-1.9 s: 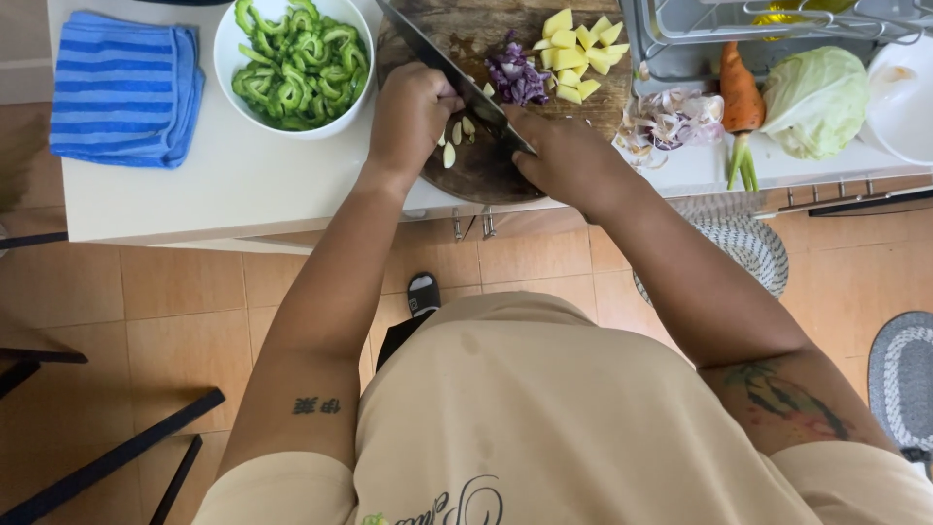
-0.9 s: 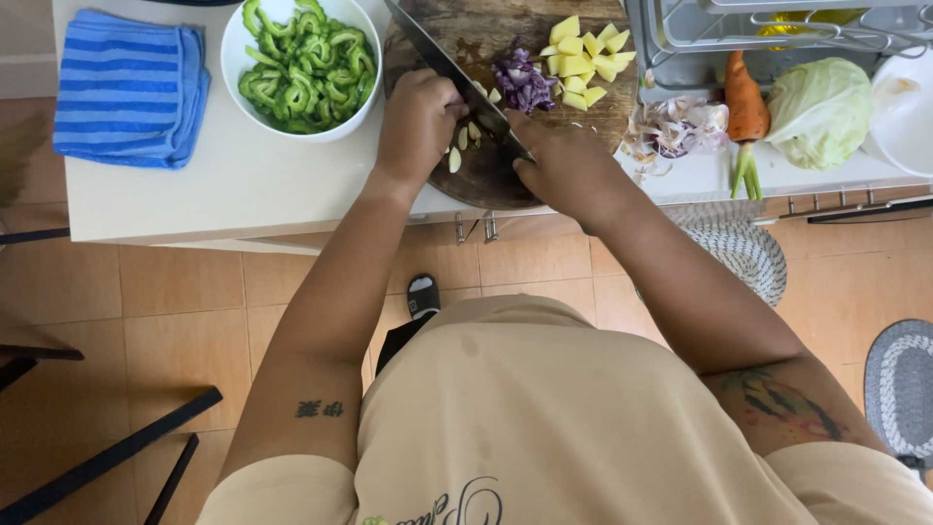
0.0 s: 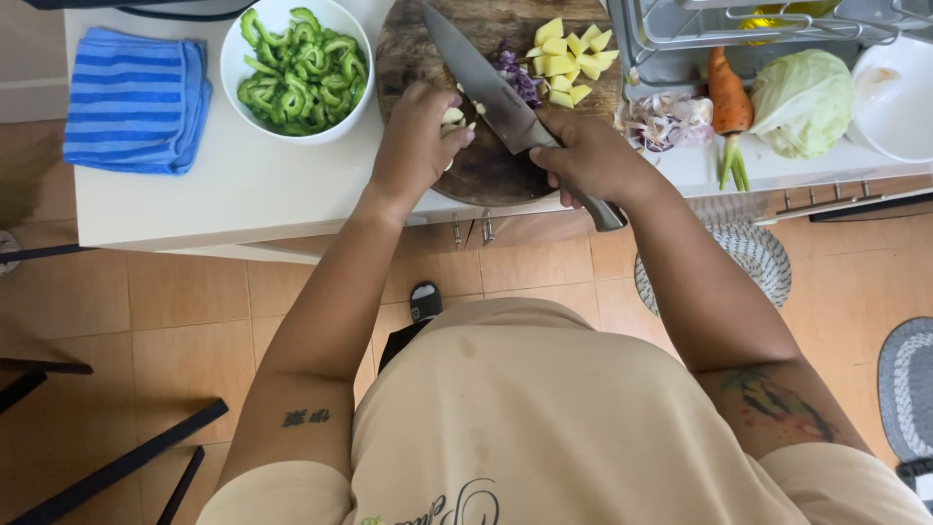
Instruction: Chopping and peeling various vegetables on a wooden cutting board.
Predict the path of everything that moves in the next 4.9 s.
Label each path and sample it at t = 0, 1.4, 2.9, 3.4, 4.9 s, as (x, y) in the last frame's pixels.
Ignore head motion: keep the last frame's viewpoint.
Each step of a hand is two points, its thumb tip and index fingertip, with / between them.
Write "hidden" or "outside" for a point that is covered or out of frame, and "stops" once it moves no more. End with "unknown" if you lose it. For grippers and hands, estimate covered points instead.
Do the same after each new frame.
chef's knife: (507, 114) (487, 112) (480, 110) (469, 102) (482, 106)
left hand: (470, 134)/(457, 102) (476, 141)/(455, 98) (463, 129)/(462, 123) (460, 123)/(454, 126) (460, 115)/(457, 116)
right hand: (533, 156)/(519, 137) (523, 179)/(518, 127) (518, 175)/(517, 117) (513, 172)/(509, 109) (512, 165)/(511, 105)

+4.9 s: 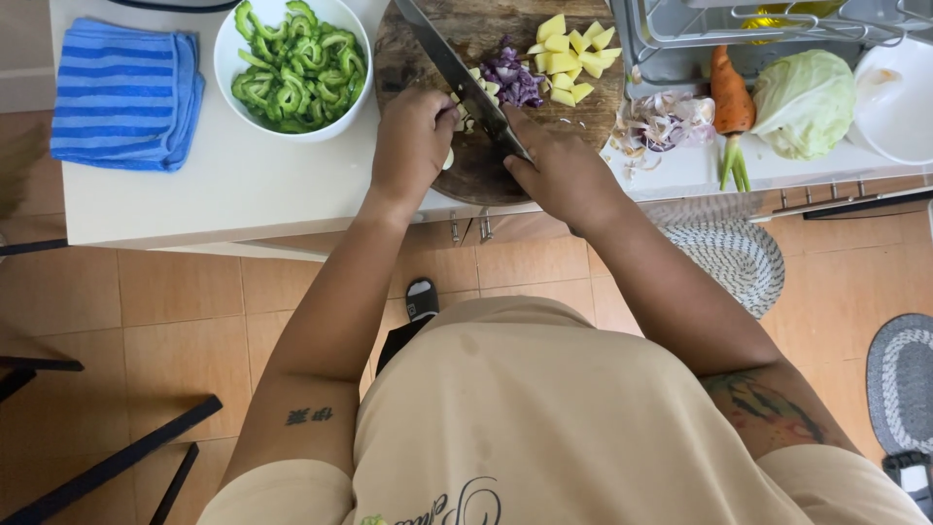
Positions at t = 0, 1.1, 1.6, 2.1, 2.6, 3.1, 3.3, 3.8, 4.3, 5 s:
chef's knife: (478, 102) (463, 110) (461, 101) (451, 100) (456, 102) (452, 101) (450, 94) (452, 104) (456, 102) (478, 88)
peeled garlic pieces: (462, 112) (472, 93) (474, 89) (470, 88) (472, 90) (472, 87) (472, 85) (468, 85) (473, 86) (457, 99)
left hand: (456, 111)/(453, 113) (447, 117)/(447, 117) (448, 116)/(447, 115) (446, 117)/(447, 119) (446, 120)/(448, 116) (434, 121)/(445, 114) (445, 126)/(448, 123) (441, 127)/(451, 121) (439, 127)/(447, 124) (435, 106)/(444, 102)
right hand: (508, 163)/(508, 102) (518, 176)/(500, 120) (503, 164)/(497, 105) (495, 165)/(487, 109) (499, 171)/(497, 108) (491, 167)/(486, 109) (491, 160)/(487, 103) (495, 177)/(493, 116) (498, 173)/(497, 110) (504, 147)/(508, 86)

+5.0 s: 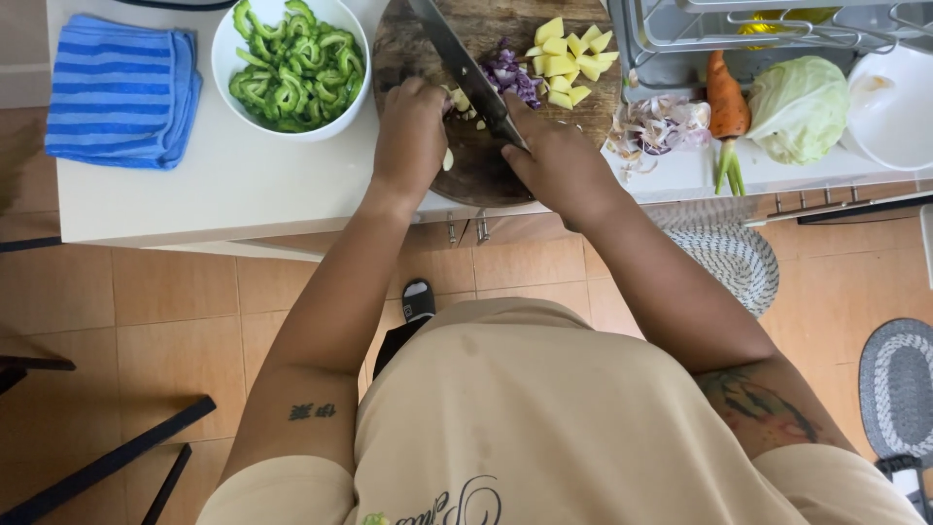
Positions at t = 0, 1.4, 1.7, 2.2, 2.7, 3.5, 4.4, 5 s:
chef's knife: (481, 92) (484, 106) (466, 115) (463, 117) stops
peeled garlic pieces: (459, 102) (447, 140) (470, 90) (473, 95) (473, 90) (476, 89) stops
left hand: (437, 110)/(446, 105) (449, 151)/(442, 118) (459, 153)/(441, 114) (450, 139)/(452, 117) (444, 135)/(446, 120) (450, 136)/(441, 124) (439, 142)/(445, 134) (439, 142)/(444, 133)
right hand: (506, 151)/(511, 90) (510, 163)/(509, 104) (504, 182)/(503, 122) (501, 190)/(503, 129) (492, 172)/(486, 114) (503, 173)/(499, 111) (498, 183)/(491, 124) (496, 177)/(494, 116)

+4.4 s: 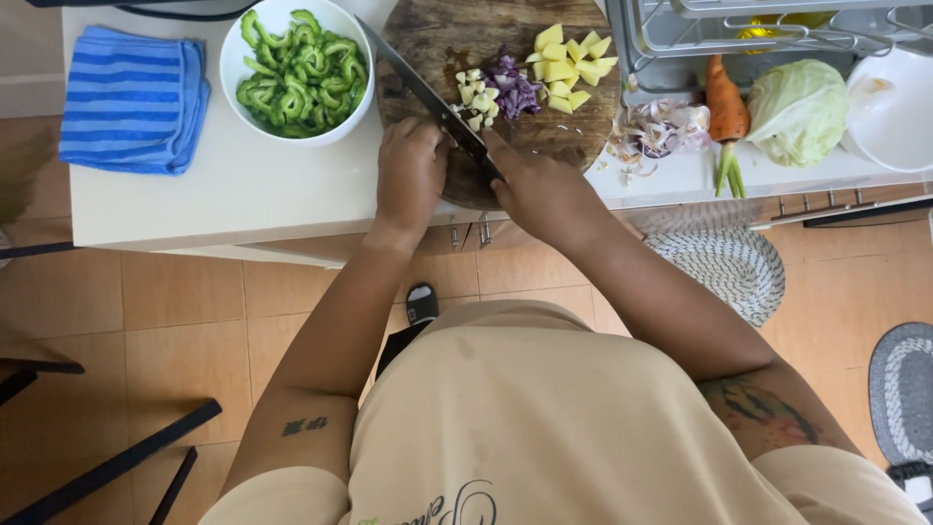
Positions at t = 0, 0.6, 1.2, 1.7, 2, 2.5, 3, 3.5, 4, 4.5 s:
chef's knife: (455, 124) (458, 118) (458, 128) (459, 133) (469, 125) (514, 112) (506, 123) (507, 140) (513, 149) (516, 147)
peeled garlic pieces: (477, 98) (483, 94) (480, 96) (484, 94) (482, 103) (516, 114) (534, 110) (526, 115) (526, 110) (523, 102)
left hand: (440, 146)/(445, 138) (440, 145)/(445, 137) (440, 147)/(445, 139) (440, 148)/(446, 138) (447, 134)/(455, 116) (462, 123)/(485, 94) (505, 142)/(493, 99) (495, 129)/(487, 93) (498, 130)/(492, 126) (504, 111)/(485, 129)
right hand: (497, 186)/(491, 128) (495, 180)/(494, 120) (502, 197)/(499, 135) (500, 192)/(493, 133) (512, 193)/(500, 133) (552, 186)/(546, 124) (551, 184)/(536, 130) (539, 191)/(523, 139) (536, 196)/(535, 136) (540, 195)/(540, 141)

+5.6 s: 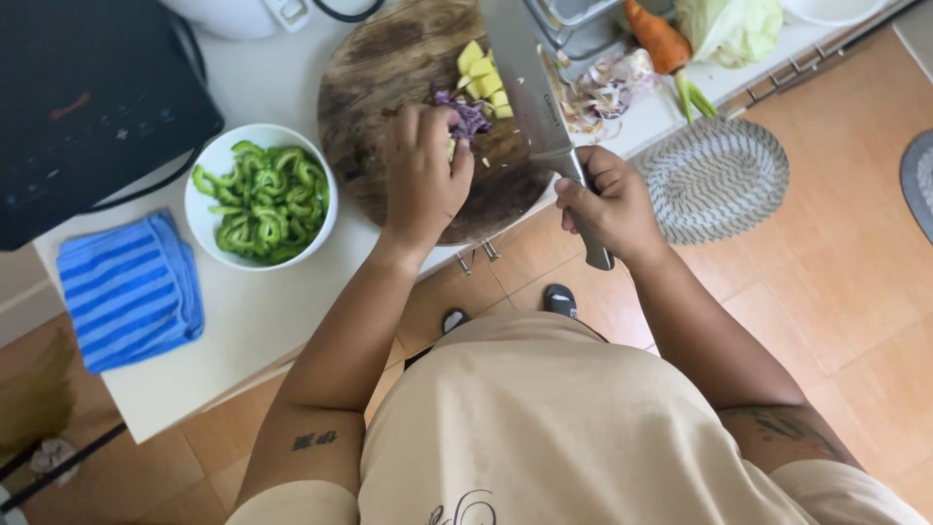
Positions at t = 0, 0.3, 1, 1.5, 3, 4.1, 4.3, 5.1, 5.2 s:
chef's knife: (539, 114) (668, 110) (706, 87) (679, 79) (410, 195) (409, 199) (394, 195) (536, 139) (567, 136)
carrot: (656, 38) (656, 38) (593, 86) (579, 73) (402, 225) (403, 220) (400, 220) (430, 236) (451, 228)
carrot top with green stems: (690, 92) (690, 92) (601, 131) (599, 120) (459, 190) (441, 187) (429, 182) (430, 174) (450, 162)
peeled garlic pieces: (450, 149) (374, 155) stops
left hand: (465, 142)/(453, 118) (577, 119)/(595, 97) (584, 76)/(586, 70) (555, 87)/(574, 52) (425, 238)/(396, 213) (410, 230)/(394, 213) (410, 231)/(391, 212) (426, 198)/(411, 199) (451, 184)/(434, 194)
right hand: (561, 183)/(559, 166) (663, 183)/(669, 161) (710, 159)/(720, 142) (682, 153)/(685, 134) (446, 247)/(462, 229) (449, 248)/(456, 233) (432, 233)/(440, 225) (551, 193)/(560, 184) (578, 190)/(586, 182)

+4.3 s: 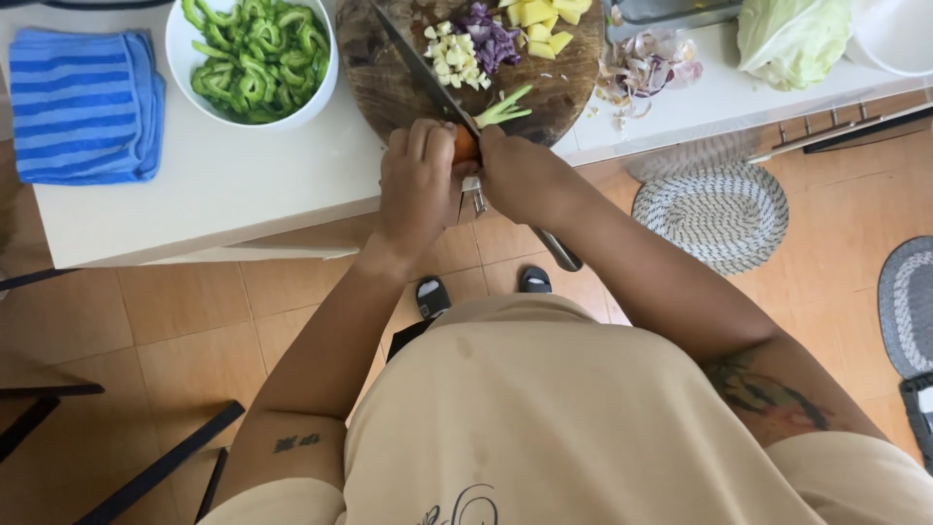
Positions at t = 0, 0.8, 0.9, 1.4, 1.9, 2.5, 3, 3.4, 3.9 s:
chef's knife: (459, 114) (646, 93) (679, 100) (775, 110) (717, 88) (540, 76) (544, 49) (500, 180) (503, 178)
carrot: (459, 143) (484, 171) (511, 168) (654, 85) (609, 72) (484, 140) (488, 119) (526, 100) (539, 101)
carrot top with green stems: (501, 111) (506, 101) (535, 93) (631, 85) (724, 76) stops
left hand: (463, 160)/(452, 131) (494, 127)/(476, 123) (529, 119)/(504, 124) (674, 47)/(671, 61) (633, 9)/(598, 70) (463, 122)/(465, 67) (464, 86)/(496, 68) (513, 67)/(522, 40) (518, 66)/(541, 46)
right hand: (487, 168)/(497, 163) (639, 159)/(652, 153) (667, 166)/(680, 159) (741, 177)/(754, 173) (695, 152)/(706, 150) (531, 132)/(537, 106) (584, 147)/(584, 74) (521, 229)/(560, 103) (527, 225)/(563, 112)

